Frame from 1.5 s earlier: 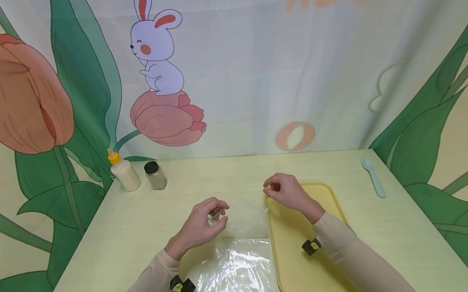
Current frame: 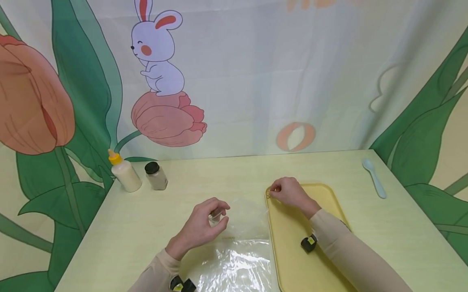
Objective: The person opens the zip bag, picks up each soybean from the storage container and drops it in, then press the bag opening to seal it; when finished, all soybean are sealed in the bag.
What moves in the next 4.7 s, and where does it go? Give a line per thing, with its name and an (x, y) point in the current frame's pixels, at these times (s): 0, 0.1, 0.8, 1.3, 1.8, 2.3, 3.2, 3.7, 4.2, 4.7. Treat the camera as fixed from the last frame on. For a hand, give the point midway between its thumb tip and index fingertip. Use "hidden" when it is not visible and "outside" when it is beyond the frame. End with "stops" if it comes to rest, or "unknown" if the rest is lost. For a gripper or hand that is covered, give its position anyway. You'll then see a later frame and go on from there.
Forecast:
soybean: hidden hidden hidden (272, 196) (272, 194) (272, 192) (267, 193) (265, 197) (262, 201) (257, 207)
right hand: (267, 189) (268, 190) (269, 192) (269, 192) (269, 192) (270, 190) (266, 192) (264, 196) (261, 200) (257, 203)

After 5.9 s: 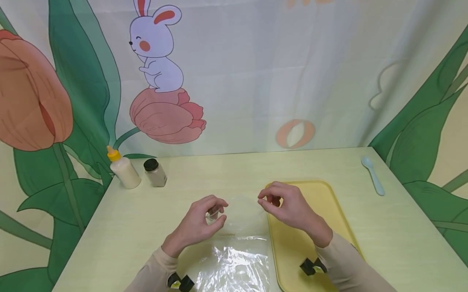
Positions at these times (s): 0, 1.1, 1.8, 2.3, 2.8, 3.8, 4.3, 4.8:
right hand: (258, 197) (263, 187) (266, 182) (269, 181) stops

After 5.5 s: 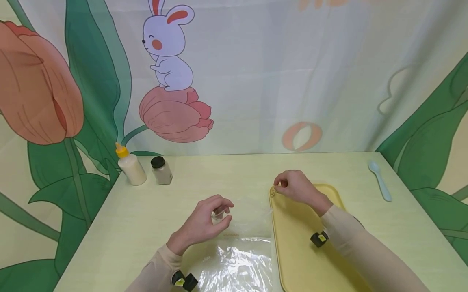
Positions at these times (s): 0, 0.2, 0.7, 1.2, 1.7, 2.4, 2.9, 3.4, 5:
soybean: (274, 186) (273, 185) (267, 185) (262, 187) (257, 191) (250, 202) hidden hidden hidden
right hand: (272, 184) (271, 184) (265, 184) (261, 186) (256, 190) (251, 195) (253, 194) (258, 186) (270, 182)

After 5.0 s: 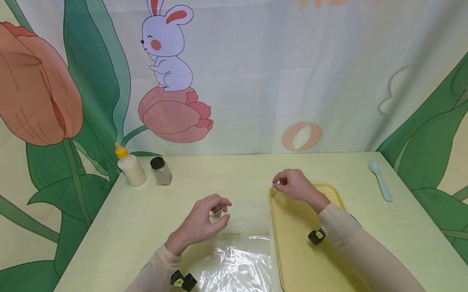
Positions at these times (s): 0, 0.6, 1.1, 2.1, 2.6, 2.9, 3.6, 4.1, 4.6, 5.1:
soybean: hidden hidden hidden hidden hidden (277, 190) (276, 190) (273, 190) (267, 189) (259, 193)
right hand: (270, 182) (271, 184) (273, 186) (273, 187) (273, 188) (274, 187) (273, 187) (270, 187) (265, 186) (259, 190)

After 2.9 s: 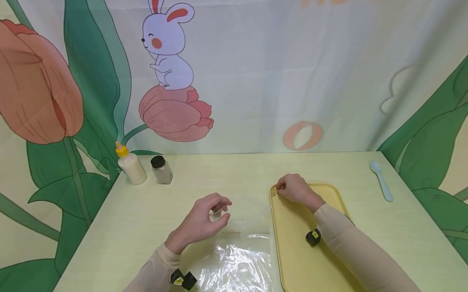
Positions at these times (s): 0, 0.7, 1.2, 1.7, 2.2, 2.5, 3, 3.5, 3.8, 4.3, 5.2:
soybean: (277, 190) (276, 189) (273, 189) (267, 189) (260, 192) (256, 196) (250, 209) hidden hidden hidden hidden
right hand: (274, 186) (273, 187) (271, 186) (265, 186) (259, 190) (256, 194) (251, 199) (252, 198) (255, 192) (260, 185) (267, 181)

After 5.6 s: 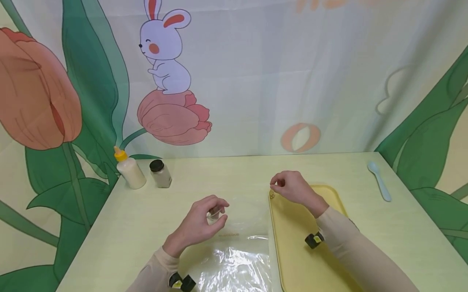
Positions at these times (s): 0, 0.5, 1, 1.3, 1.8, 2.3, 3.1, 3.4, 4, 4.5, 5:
soybean: hidden hidden hidden hidden hidden (274, 191) (274, 190) (274, 189) (271, 187) (265, 189) (255, 199)
right hand: (268, 184) (269, 185) (270, 186) (271, 187) (271, 187) (271, 187) (271, 187) (272, 185) (269, 185) (264, 188) (255, 197)

